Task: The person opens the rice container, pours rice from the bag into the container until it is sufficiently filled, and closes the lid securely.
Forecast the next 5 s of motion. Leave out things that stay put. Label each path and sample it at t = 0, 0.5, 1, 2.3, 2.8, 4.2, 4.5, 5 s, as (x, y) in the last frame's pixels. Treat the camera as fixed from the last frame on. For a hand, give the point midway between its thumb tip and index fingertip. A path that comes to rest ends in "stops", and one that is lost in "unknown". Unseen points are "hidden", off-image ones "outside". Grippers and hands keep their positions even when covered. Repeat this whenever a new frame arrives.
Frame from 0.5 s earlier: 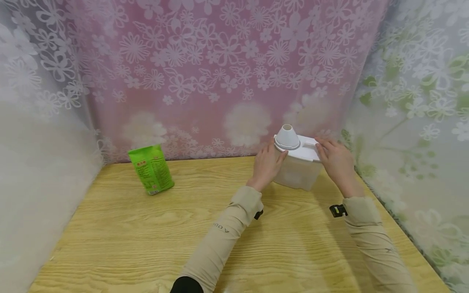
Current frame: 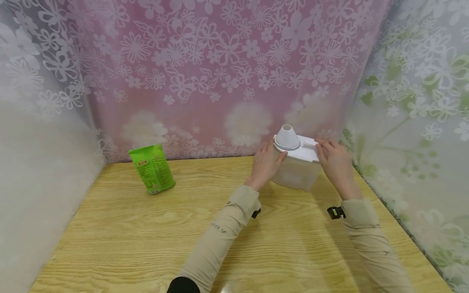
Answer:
clear plastic rice container with white lid: (298, 160) (291, 163) (286, 165) (279, 169) (276, 170) (264, 175) (260, 176) (256, 179)
left hand: (283, 145) (277, 146) (273, 147) (266, 151) (263, 152) (251, 159) (247, 160) (242, 163)
right hand: (320, 143) (314, 146) (309, 150) (302, 153) (299, 154) (286, 158) (283, 159) (278, 161)

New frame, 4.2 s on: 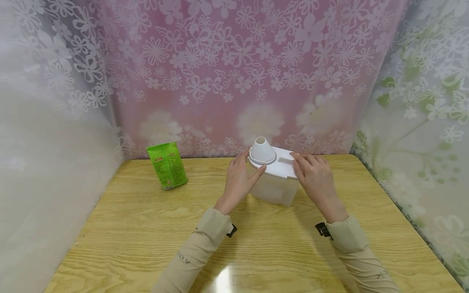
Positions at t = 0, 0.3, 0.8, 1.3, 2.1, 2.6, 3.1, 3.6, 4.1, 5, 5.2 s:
clear plastic rice container with white lid: (274, 174) (271, 175) (267, 178) (264, 179) (261, 180) (253, 183) (247, 187) (245, 190) stops
left hand: (262, 158) (258, 159) (253, 162) (250, 162) (248, 161) (239, 166) (232, 171) (230, 176) stops
right hand: (297, 159) (294, 159) (289, 161) (287, 161) (288, 163) (280, 165) (273, 168) (271, 170) (271, 171) (246, 177) (246, 177)

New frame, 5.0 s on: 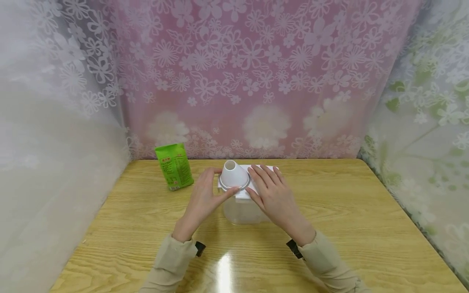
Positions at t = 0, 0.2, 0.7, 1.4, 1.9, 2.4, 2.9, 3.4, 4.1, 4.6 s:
left hand: (235, 179) (235, 179) (226, 175) (223, 180) (224, 179) (224, 178) (224, 178) (222, 180) (218, 174) (234, 177)

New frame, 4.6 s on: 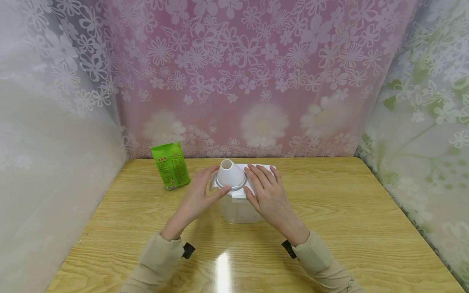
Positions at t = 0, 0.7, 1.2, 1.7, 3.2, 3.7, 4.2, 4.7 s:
right hand: (250, 178) (250, 178) (249, 179) (265, 169) (282, 179) (280, 177) (280, 175) (278, 164)

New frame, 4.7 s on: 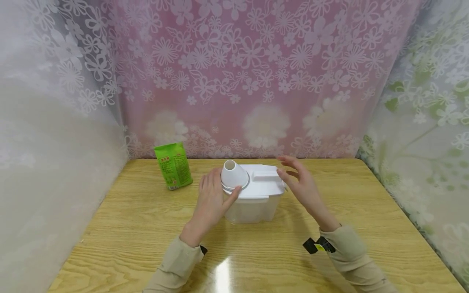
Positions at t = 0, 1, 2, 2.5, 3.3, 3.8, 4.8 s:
left hand: (237, 177) (237, 177) (237, 172) (237, 168) (247, 183) (247, 180) (244, 179)
right hand: (281, 164) (268, 174) (271, 178) (272, 180) (277, 175) (277, 177) (279, 182)

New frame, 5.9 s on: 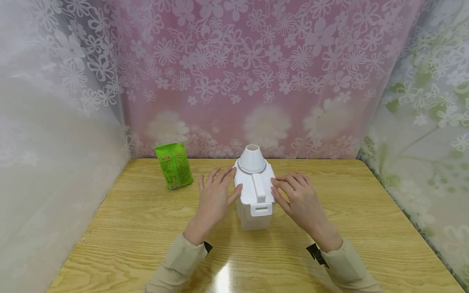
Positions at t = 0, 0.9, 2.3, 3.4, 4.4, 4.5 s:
right hand: (277, 185) (276, 187) (258, 188) stops

